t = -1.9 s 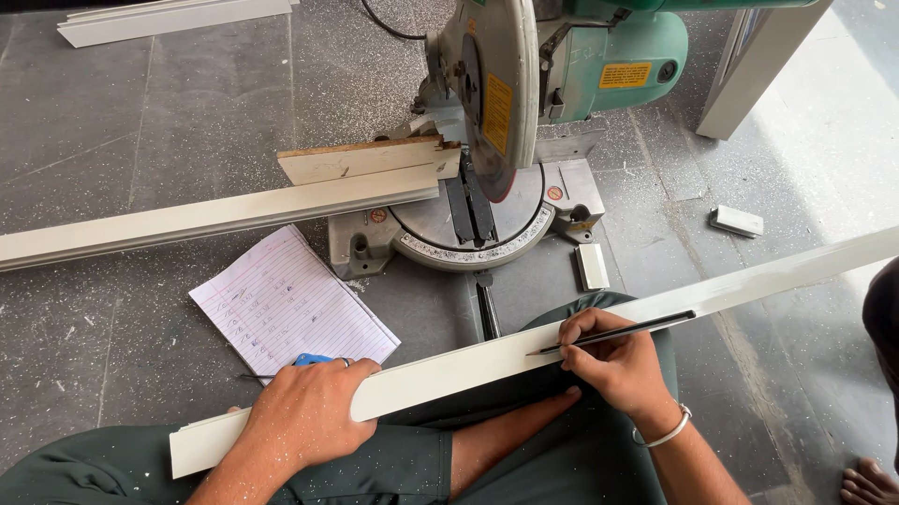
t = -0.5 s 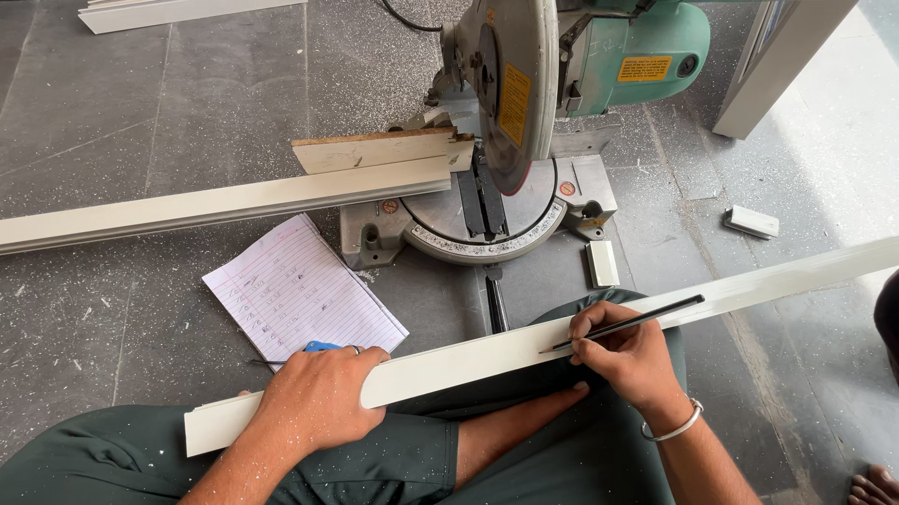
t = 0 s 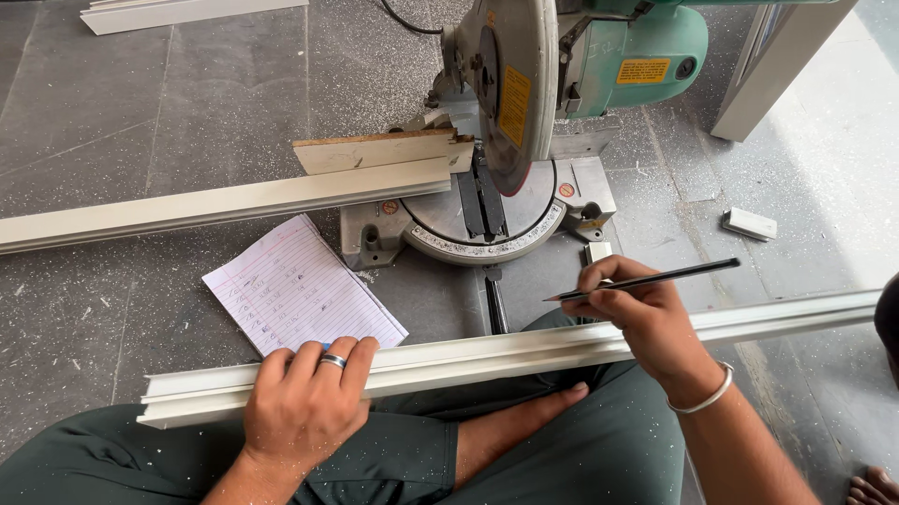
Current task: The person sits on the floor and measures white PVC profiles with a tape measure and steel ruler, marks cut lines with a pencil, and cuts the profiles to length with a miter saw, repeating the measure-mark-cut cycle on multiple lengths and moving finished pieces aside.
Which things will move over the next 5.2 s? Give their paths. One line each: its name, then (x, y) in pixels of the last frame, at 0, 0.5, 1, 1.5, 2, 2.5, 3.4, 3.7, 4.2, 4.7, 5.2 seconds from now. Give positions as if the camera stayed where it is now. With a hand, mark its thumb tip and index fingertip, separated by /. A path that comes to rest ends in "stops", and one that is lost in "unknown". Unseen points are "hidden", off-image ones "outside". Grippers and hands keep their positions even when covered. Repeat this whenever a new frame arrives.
white PVC profile: (541, 352) (482, 362) (482, 358) (487, 362) (489, 364) (398, 358) outside outside outside outside outside
black pencil: (642, 281) (577, 300) (578, 299) (573, 300) (571, 302) (634, 347) (227, 386) (111, 410) (328, 341) (358, 354) (360, 309)
blue and white tape measure: (323, 346) (323, 346) (323, 346) (323, 346) (323, 346) (323, 346) (323, 346) (323, 346) (323, 346) (338, 358) (311, 332)
left hand: (346, 372)/(361, 336) (320, 357)/(322, 354) (314, 357)/(322, 353) (313, 358)/(323, 355) (312, 358)/(320, 355) (213, 363)/(210, 336) (153, 405)/(159, 354) (16, 437)/outside outside (291, 380)/(290, 310) (317, 335)/(310, 294)
right hand: (591, 301)/(589, 295) (534, 332)/(530, 331) (531, 331)/(529, 333) (529, 329)/(527, 332) (525, 333)/(523, 335) (592, 325)/(585, 314) (223, 411)/(230, 356) (73, 426)/(66, 373) (283, 321)/(278, 297) (344, 386)/(331, 333) (335, 312)/(329, 303)

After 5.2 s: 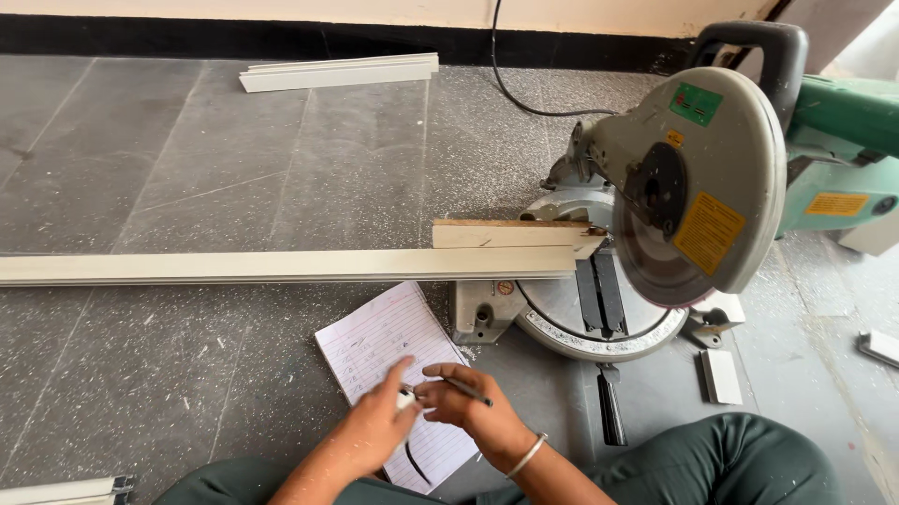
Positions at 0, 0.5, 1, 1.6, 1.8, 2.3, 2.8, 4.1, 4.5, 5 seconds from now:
white PVC profile: (267, 267) (267, 267) (290, 275) (318, 322) (337, 338) (358, 328) (460, 310) (577, 294) stops
black pencil: (461, 387) (390, 335) (380, 324) (426, 378) (435, 378) (457, 376) (614, 359) (687, 336) (622, 368) (868, 362)
blue and white tape measure: (405, 401) (282, 353) (268, 354) (304, 360) (310, 371) (308, 363) (452, 354) (549, 352) (579, 378) (411, 345)
left hand: (412, 407)/(406, 360) (264, 329)/(281, 313) (241, 327)/(260, 316) (291, 305)/(320, 333) (316, 311)/(337, 343) (315, 302)/(330, 317) (446, 302)/(455, 319) (553, 322)/(568, 326) (598, 384)/(580, 336) (418, 344)/(409, 331)
right hand: (439, 389)/(428, 375) (378, 286)/(376, 300) (375, 269)/(369, 285) (433, 327)/(423, 333) (443, 347)/(433, 352) (453, 336)/(437, 343) (597, 310)/(612, 331) (664, 295)/(661, 308) (583, 363)/(579, 372) (827, 315)/(829, 328)

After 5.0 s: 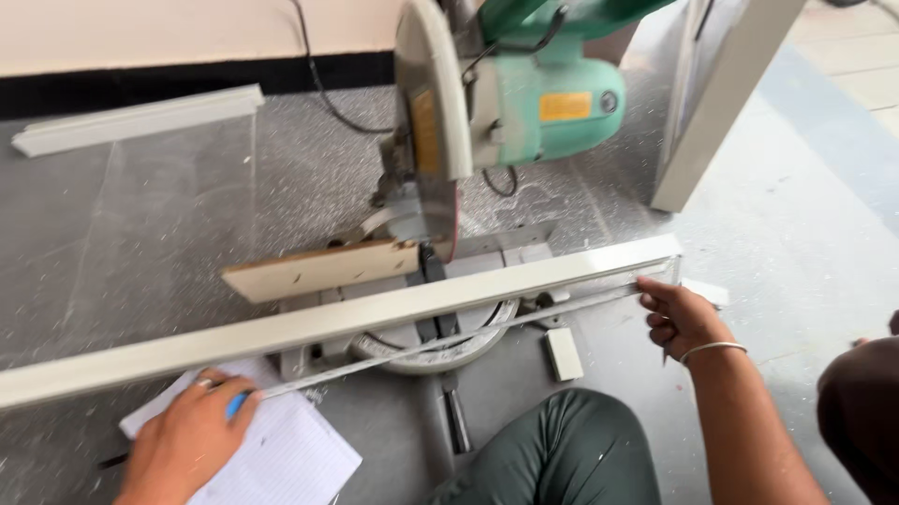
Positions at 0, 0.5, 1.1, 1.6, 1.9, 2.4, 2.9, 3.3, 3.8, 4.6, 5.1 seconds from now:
black pencil: (671, 311) (679, 290) (654, 342) (475, 356) (509, 351) (415, 339) (419, 341) (441, 329) (492, 288) (482, 274) (481, 275)
blue and white tape measure: (236, 405) (307, 333) (291, 322) (306, 320) (311, 320) (315, 322) (259, 331) (257, 327) (256, 331) (251, 337) (250, 338)
left hand: (259, 398)/(253, 386) (320, 333)/(311, 327) (307, 321)/(300, 314) (316, 320)/(306, 311) (320, 318)/(308, 306) (325, 321)/(314, 309) (272, 332)/(263, 321) (271, 329)/(262, 321) (266, 333)/(259, 324) (262, 336)/(250, 328) (262, 336)/(250, 327)
right hand: (636, 277)/(640, 288) (656, 253)/(652, 261) (625, 351)/(571, 321) (476, 338)/(453, 361) (459, 333)/(471, 334) (406, 325)/(399, 303) (408, 330)/(402, 306) (420, 317)/(419, 301) (451, 286)/(448, 281) (441, 294)/(439, 291) (440, 296)/(436, 291)

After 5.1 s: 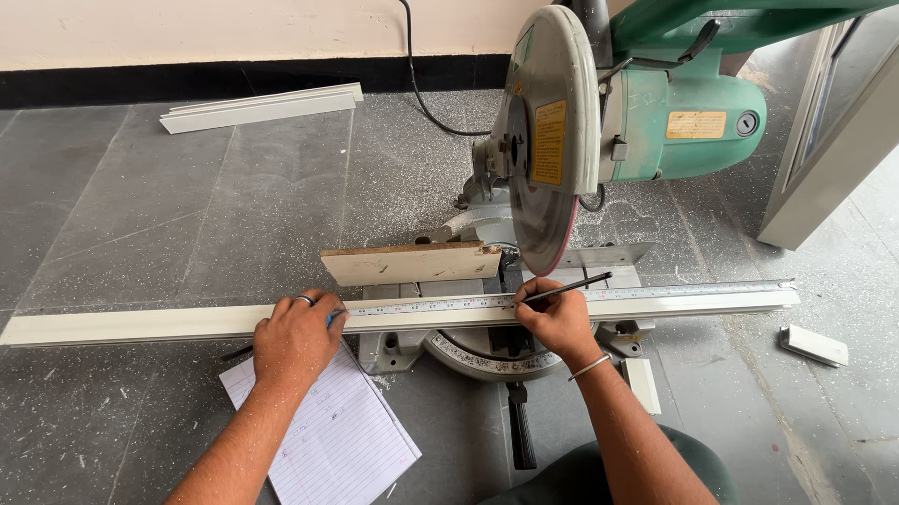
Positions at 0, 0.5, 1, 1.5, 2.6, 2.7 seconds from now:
black pencil: (560, 289) (566, 287) (568, 314) (592, 344) (464, 451) (481, 436)
blue and white tape measure: (332, 318) (332, 318) (333, 317) (370, 326) (429, 469) hidden
left hand: (342, 318)/(332, 308) (341, 318)/(331, 309) (346, 314)/(336, 308) (386, 325)/(374, 318) (450, 478)/(430, 437) (445, 489)/(433, 441)
right hand: (515, 304)/(512, 299) (519, 300)/(517, 295) (557, 285)/(554, 270) (588, 322)/(577, 313) (442, 444)/(446, 431) (450, 431)/(457, 414)

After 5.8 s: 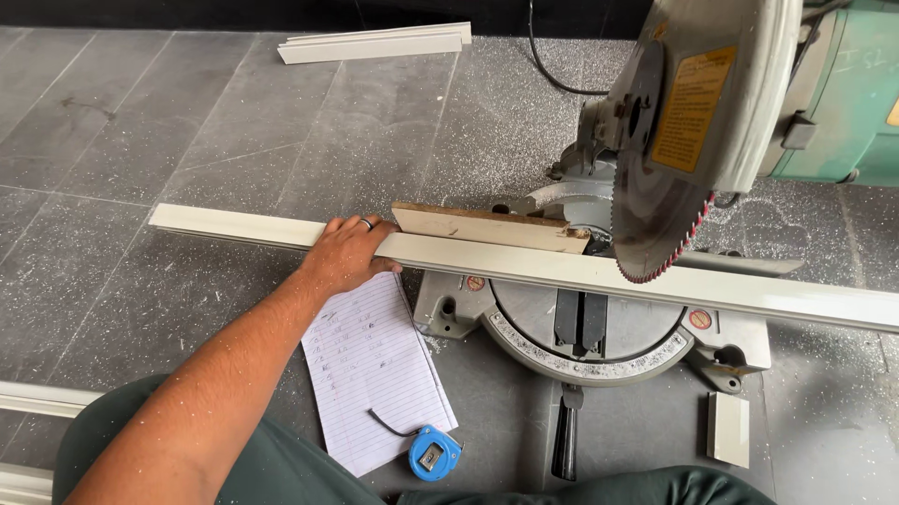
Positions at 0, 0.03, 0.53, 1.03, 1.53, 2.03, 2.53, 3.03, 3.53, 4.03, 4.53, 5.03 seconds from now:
white PVC profile: (541, 268) (540, 269) (539, 269) (543, 267) (561, 268) (546, 268) (551, 267) (494, 257) (497, 261) (475, 257) (461, 254) (485, 258)
black pencil: hidden hidden hidden hidden outside outside outside (827, 361) (645, 317) (643, 325) (624, 325) (617, 316)

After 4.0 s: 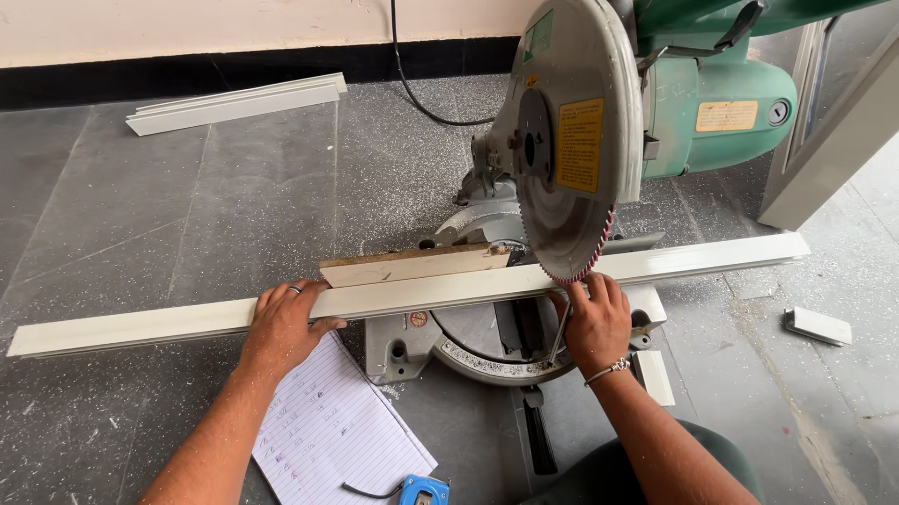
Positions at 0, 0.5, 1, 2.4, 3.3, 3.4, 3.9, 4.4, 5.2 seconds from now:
white PVC profile: (414, 295) (397, 297) (414, 295) (409, 295) (395, 294) (396, 293) (396, 295) (394, 293) (369, 297)
black pencil: (567, 314) (553, 319) (545, 313) (463, 408) stops
green and grey miter saw: (646, 130) (646, 130) (646, 130) (646, 130) (597, 131) (587, 132) (557, 117) (593, 207) (612, 236)
left hand: (347, 322)/(326, 280) (333, 327)/(315, 287) (341, 323)/(314, 288) (346, 317)/(318, 283) (344, 315)/(315, 281) (344, 316)/(314, 282) (345, 314)/(314, 280) (343, 314)/(311, 277) (332, 317)/(302, 282)
right hand: (550, 291)/(564, 277) (540, 296)/(554, 284) (535, 298)/(549, 286) (544, 304)/(552, 277) (693, 72)/(726, 32) (722, 139)/(731, 125) (772, 245)/(763, 241) (712, 211)/(723, 162) (711, 262)/(722, 217)

